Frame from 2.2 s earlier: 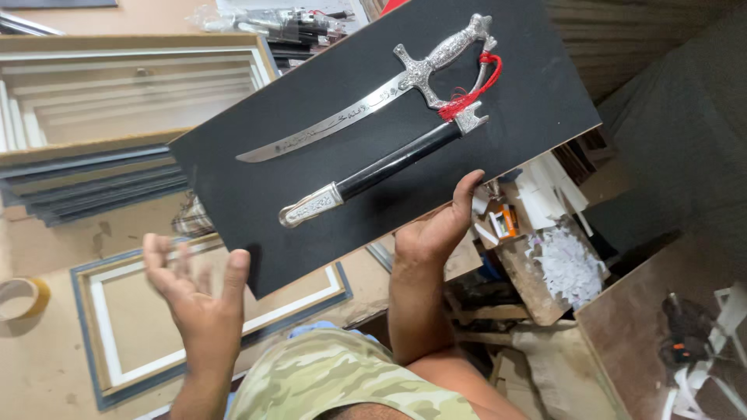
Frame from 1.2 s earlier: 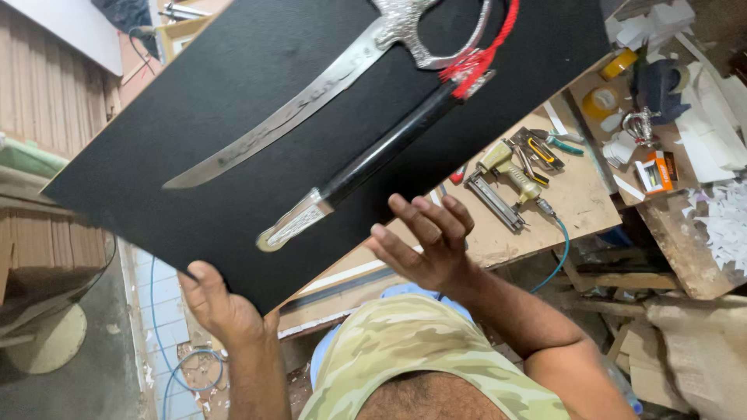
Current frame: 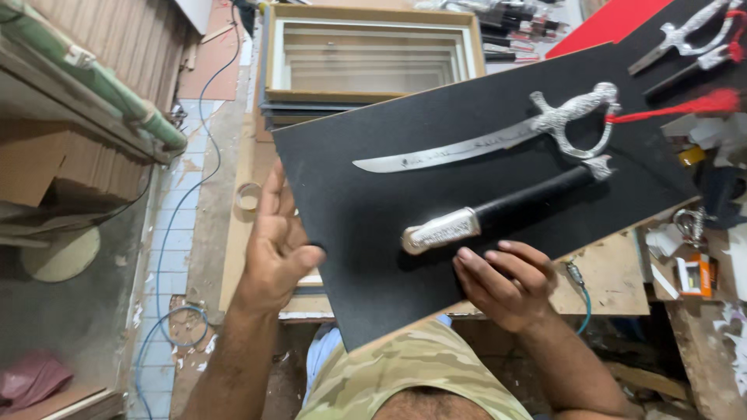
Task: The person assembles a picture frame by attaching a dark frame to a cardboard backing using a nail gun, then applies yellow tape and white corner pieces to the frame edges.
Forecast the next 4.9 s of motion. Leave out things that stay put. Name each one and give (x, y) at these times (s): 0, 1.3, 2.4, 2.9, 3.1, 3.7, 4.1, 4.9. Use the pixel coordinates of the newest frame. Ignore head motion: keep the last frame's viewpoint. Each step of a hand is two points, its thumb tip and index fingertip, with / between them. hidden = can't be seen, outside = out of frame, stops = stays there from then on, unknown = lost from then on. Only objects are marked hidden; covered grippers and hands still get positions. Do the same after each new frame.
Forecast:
backing board with mounted sword: (479, 187) (498, 139) (361, 242) (363, 242) (361, 242) (363, 248) (357, 260) (354, 258)
dark picture frame: (306, 278) (306, 278) (306, 278) (386, 191) (379, 192) (368, 198) (369, 208) (397, 175)
left hand: (316, 256)/(285, 163) (316, 214)/(323, 202) (282, 275)/(271, 259) (291, 279)/(273, 263) (291, 302)/(272, 278) (282, 304)/(271, 287) (280, 318)/(266, 299) (426, 223)/(426, 214)
right hand: (454, 255)/(456, 268) (567, 207)/(589, 181) (467, 281)/(471, 270) (466, 285)/(473, 270) (462, 287)/(471, 269) (464, 294)/(470, 280) (460, 304)/(467, 289) (462, 303)/(462, 287)

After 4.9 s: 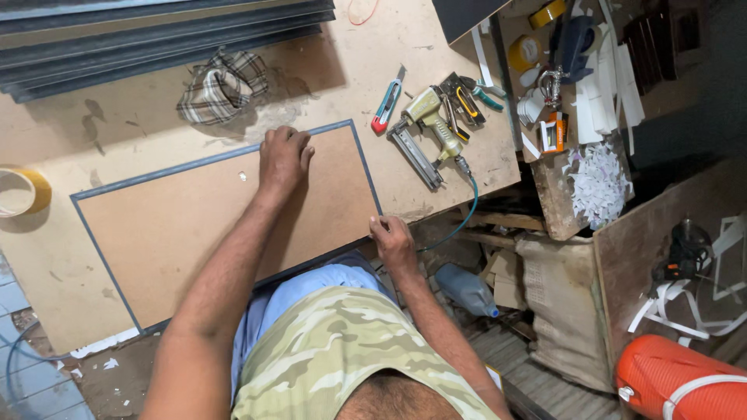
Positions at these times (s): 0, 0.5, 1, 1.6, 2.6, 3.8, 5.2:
backing board with mounted sword: (231, 222) (235, 221) (239, 221) (236, 226) (249, 241) (227, 247) (216, 256)
dark picture frame: (231, 222) (233, 222) (234, 225) (240, 226) (246, 255) (224, 259) (215, 264)
pneumatic nail gun: (428, 132) (428, 132) (428, 132) (428, 132) (392, 220) (392, 182) (425, 176)
left hand: (312, 150)/(309, 137) (224, 267)/(190, 245) (156, 325)/(144, 313) (215, 313)/(191, 309) (353, 250)/(315, 234) (358, 225)/(318, 212) (347, 184)/(320, 171)
right hand: (373, 233)/(371, 218) (368, 235)/(366, 218) (370, 230)/(366, 216) (423, 170)/(430, 153) (389, 227)/(382, 221) (381, 187)/(378, 181) (418, 183)/(415, 180)

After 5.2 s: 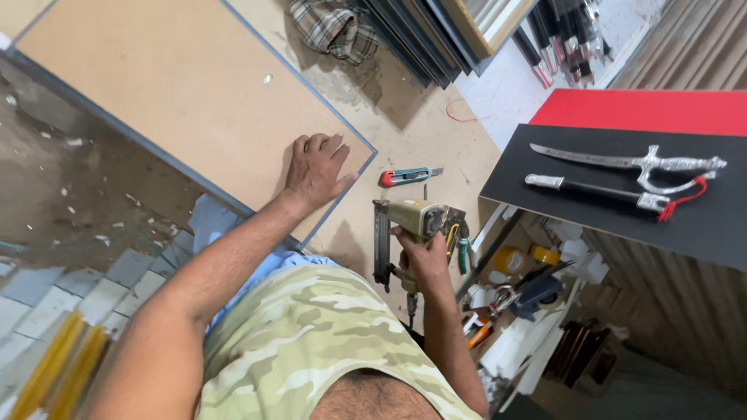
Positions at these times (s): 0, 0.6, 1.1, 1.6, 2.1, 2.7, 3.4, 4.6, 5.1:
backing board with mounted sword: (198, 103) (229, 96) (218, 86) (232, 87) (241, 86) (240, 92) (229, 86) (211, 60) (191, 75)
dark picture frame: (198, 105) (229, 91) (218, 83) (232, 82) (240, 82) (239, 88) (229, 81) (208, 56) (187, 72)
pneumatic nail gun: (406, 233) (380, 179) (375, 159) (361, 139) (322, 107) (321, 114) (237, 51) (184, 2) outside
left hand: (350, 177)/(345, 148) (346, 126)/(345, 116) (344, 120)/(345, 107) (321, 93)/(324, 81) (277, 52)/(277, 40) (267, 51)/(267, 35) outside (158, 3)/outside (110, 24)/(107, 7)
right hand: (398, 232)/(397, 228) (380, 172)/(374, 174) (375, 157)/(373, 157) (358, 139)/(353, 142) (321, 105)/(319, 110) (318, 114)/(315, 116) (238, 58)/(240, 62) (193, 16)/(194, 26) (143, 12)/(150, 15)

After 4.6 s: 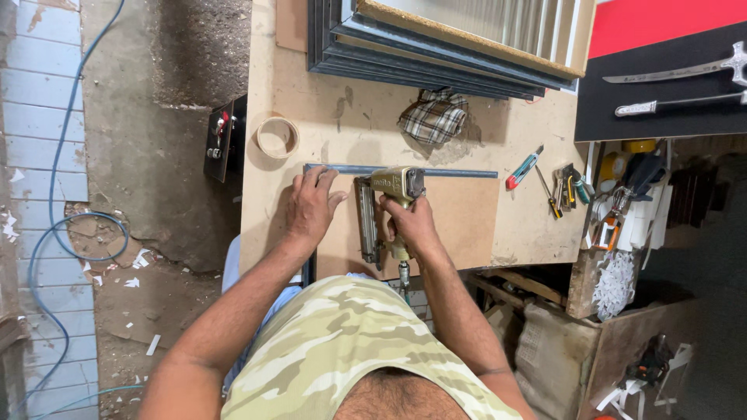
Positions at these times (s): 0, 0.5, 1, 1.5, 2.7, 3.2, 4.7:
backing board with mounted sword: (403, 222) (402, 229) (402, 231) (407, 237) (404, 232) (405, 211) (368, 210)
dark picture frame: (399, 219) (398, 229) (397, 232) (402, 238) (400, 236) (402, 212) (365, 210)
pneumatic nail gun: (388, 204) (373, 223) (375, 237) (391, 257) (399, 294) (395, 302) (417, 315)
left hand: (345, 199)/(334, 173) (328, 233)/(317, 220) (336, 242)/(328, 232) (341, 269)/(331, 258) (331, 294)/(320, 280) (328, 288)/(332, 272) (385, 283)/(397, 262)
right hand: (383, 202)/(382, 205) (368, 226)/(368, 223) (373, 239)/(369, 237) (391, 261)/(385, 258) (394, 298)/(391, 296) (391, 310)/(389, 306) (409, 316)/(407, 315)

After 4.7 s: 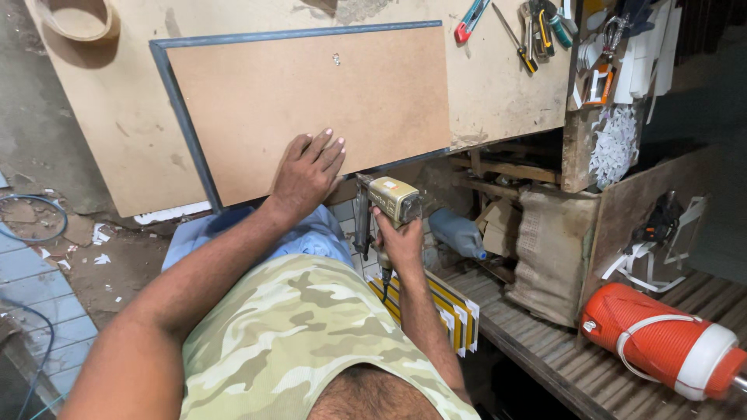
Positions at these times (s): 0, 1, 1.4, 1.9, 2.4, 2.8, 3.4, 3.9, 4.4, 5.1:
backing board with mounted sword: (313, 111) (311, 112) (273, 113) (276, 114) (277, 110) (281, 107) (279, 104) (308, 140) (314, 130) (277, 163)
dark picture frame: (309, 111) (309, 112) (274, 112) (276, 114) (277, 110) (282, 107) (280, 107) (309, 145) (315, 134) (276, 164)
pneumatic nail gun: (385, 208) (413, 195) (462, 181) (473, 174) (476, 175) (517, 177) (527, 114) (521, 136) (526, 183) (526, 183)
yellow tape roll: (78, 16) (78, 16) (78, 16) (78, 16) (78, 16) (78, 16) (78, 16) (57, 76) (176, 119) (503, 197)
left hand: (337, 180)/(341, 151) (349, 174)/(350, 147) (410, 161)/(417, 132) (418, 155)/(425, 132) (419, 154)/(426, 130) (436, 142)/(436, 128) (387, 116)/(374, 104) (105, 71)/(33, 43) (205, 107)/(175, 98) (466, 180)/(447, 168)
right hand: (375, 211)/(375, 210) (398, 203)/(399, 205) (440, 189)/(438, 188) (448, 185)/(447, 182) (449, 184)/(447, 185) (496, 181)/(496, 181) (510, 107)/(507, 113) (496, 119)/(527, 98) (418, 146)/(433, 126) (471, 173)/(472, 163)

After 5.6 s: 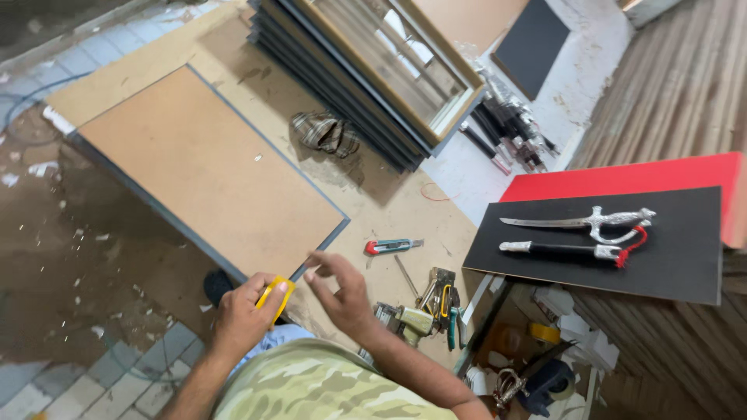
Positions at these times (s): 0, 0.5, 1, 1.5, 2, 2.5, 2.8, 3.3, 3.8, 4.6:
yellow tape roll: (274, 299) (234, 308) (197, 325) (204, 324) (210, 326) (212, 327) (210, 328) (212, 334) (206, 321) (202, 328)
teal and red utility knife: (391, 246) (391, 246) (391, 246) (391, 246) (391, 246) (391, 246) (391, 246) (373, 256) (246, 310) (264, 274)
left hand: (285, 284)/(282, 283) (272, 313)/(269, 298) (231, 330)/(226, 324) (235, 317)/(231, 317) (238, 315)/(234, 318) (238, 315)/(237, 318) (241, 315)/(238, 318) (245, 314)/(243, 318) (235, 310)/(237, 307) (233, 311)/(233, 309)
right hand: (308, 276)/(314, 256) (268, 301)/(273, 294) (321, 241)/(326, 240) (318, 235)/(323, 233) (318, 236)/(324, 235) (250, 318)/(242, 284) (323, 242)/(342, 212) (361, 260)/(380, 252) (245, 328)/(254, 309) (255, 288)/(275, 280)

